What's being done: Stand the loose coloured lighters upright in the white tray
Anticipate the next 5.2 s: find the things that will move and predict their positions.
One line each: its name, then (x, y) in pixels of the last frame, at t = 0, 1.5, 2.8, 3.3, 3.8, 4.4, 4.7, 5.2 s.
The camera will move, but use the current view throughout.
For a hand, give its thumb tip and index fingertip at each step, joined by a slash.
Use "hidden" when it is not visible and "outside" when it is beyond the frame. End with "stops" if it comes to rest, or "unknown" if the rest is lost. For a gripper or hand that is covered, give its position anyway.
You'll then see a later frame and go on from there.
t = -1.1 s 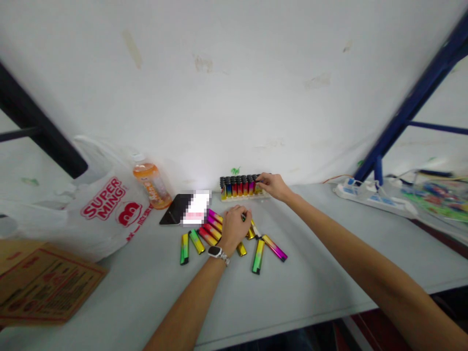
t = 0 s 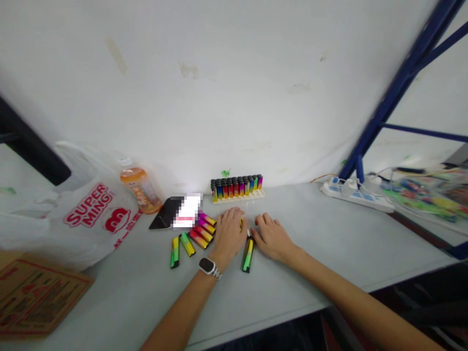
purple-yellow lighter: hidden (250, 207) (260, 209) (259, 209) (260, 208) (259, 210) (256, 207) (258, 201)
left hand: (245, 220)/(245, 216) (235, 209)/(237, 207) (238, 210)/(240, 215) stops
right hand: (253, 230)/(256, 228) (245, 206)/(248, 204) (261, 199)/(258, 214) (260, 199)/(257, 215) (261, 198)/(258, 215) (260, 199)/(256, 215) (256, 196)/(250, 207) (253, 193)/(254, 194)

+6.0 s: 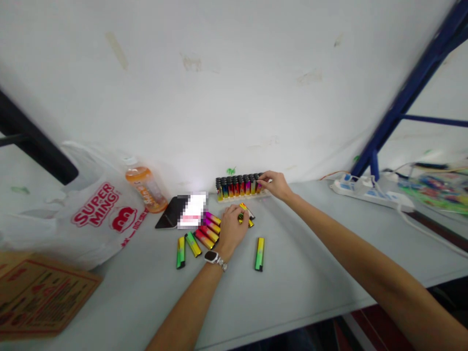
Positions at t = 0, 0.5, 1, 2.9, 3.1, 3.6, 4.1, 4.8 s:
green-yellow lighter: (260, 253) (260, 253) (260, 253) (258, 202) (261, 203) (265, 205) (268, 205) (264, 204)
left hand: (246, 212)/(248, 217) (246, 212)/(248, 217) (241, 208)/(245, 212) (235, 206)/(244, 205) (237, 206)/(244, 207) (238, 207)/(245, 213) stops
right hand: (258, 182)/(259, 182) (260, 186)/(257, 179) (248, 225)/(249, 205) (249, 200)/(253, 210) (254, 200)/(259, 215) (257, 202)/(259, 212) (258, 201)/(261, 213) (254, 200)/(255, 206)

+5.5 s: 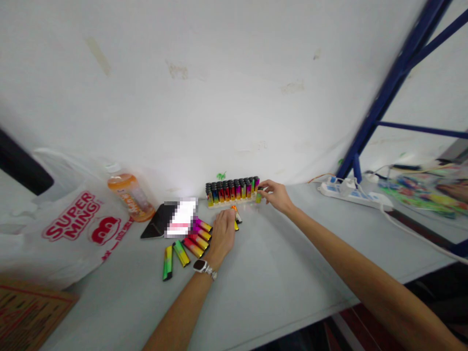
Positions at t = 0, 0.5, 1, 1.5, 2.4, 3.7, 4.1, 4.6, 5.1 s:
orange-yellow lighter: (236, 212) (236, 212) (236, 212) (236, 212) (240, 209) (253, 213) (249, 218) (254, 208) (256, 205)
left hand: (232, 212)/(238, 218) (233, 212)/(238, 218) (233, 212)/(238, 218) (232, 212)/(238, 217) (225, 211)/(233, 210) (227, 212)/(235, 213) stops
right hand: (259, 192)/(258, 188) (255, 185)/(252, 183) (254, 183)/(252, 182) (255, 184)/(252, 181) (241, 212)/(247, 214) (253, 205)/(251, 219) (246, 205)/(251, 213) (250, 209)/(252, 219) (251, 202)/(252, 206)

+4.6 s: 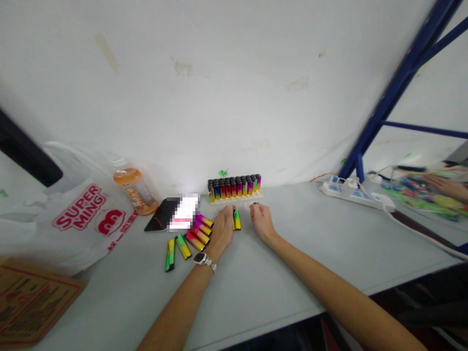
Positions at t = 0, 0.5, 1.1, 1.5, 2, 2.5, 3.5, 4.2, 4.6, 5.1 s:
orange-yellow lighter: (254, 205) (257, 202) (267, 193) (261, 183) (261, 183) (261, 183) hidden hidden hidden hidden
green-yellow lighter: (237, 219) (237, 219) (237, 219) (237, 219) (237, 219) (237, 219) (240, 213) (247, 209) (252, 208) (252, 209)
right hand: (251, 205)/(253, 216) (252, 198)/(253, 202) (264, 189)/(263, 186) (261, 184)/(258, 182) (262, 180)/(259, 179) (265, 182)/(258, 180) (242, 217)/(248, 217) (244, 204)/(245, 213) (248, 205)/(248, 216) (246, 204)/(249, 216)

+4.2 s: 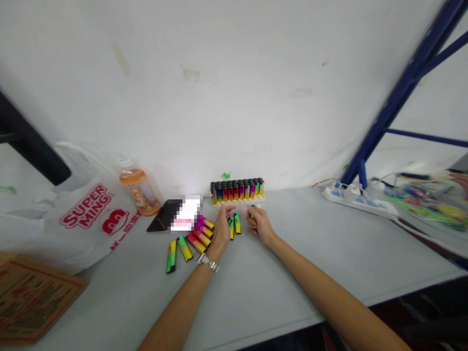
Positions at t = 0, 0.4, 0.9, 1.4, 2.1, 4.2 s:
right hand: (247, 207)/(247, 216) (250, 209)/(251, 219) (248, 207)/(251, 219) (248, 208)/(251, 220) (247, 207)/(247, 207) (238, 216)/(244, 216)

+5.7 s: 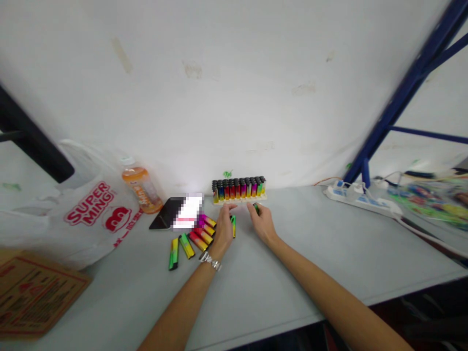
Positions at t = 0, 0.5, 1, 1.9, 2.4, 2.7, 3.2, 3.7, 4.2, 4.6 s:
green-yellow lighter: (257, 210) (256, 210) (260, 202) (266, 189) stops
green-yellow lighter: (233, 227) (233, 227) (233, 227) hidden hidden hidden hidden hidden (233, 233) (247, 230)
green-yellow lighter: (173, 253) (173, 253) (173, 253) (173, 253) (173, 253) (173, 253) (173, 253) (175, 251) (176, 248) (196, 235)
purple-yellow lighter: (206, 227) (206, 227) (206, 227) (206, 227) (206, 227) (206, 227) (206, 227) (204, 230) (200, 230) (217, 223)
purple-yellow lighter: (208, 220) (208, 220) (208, 220) (208, 220) (208, 220) (208, 220) (208, 220) (204, 222) (206, 222) (222, 215)

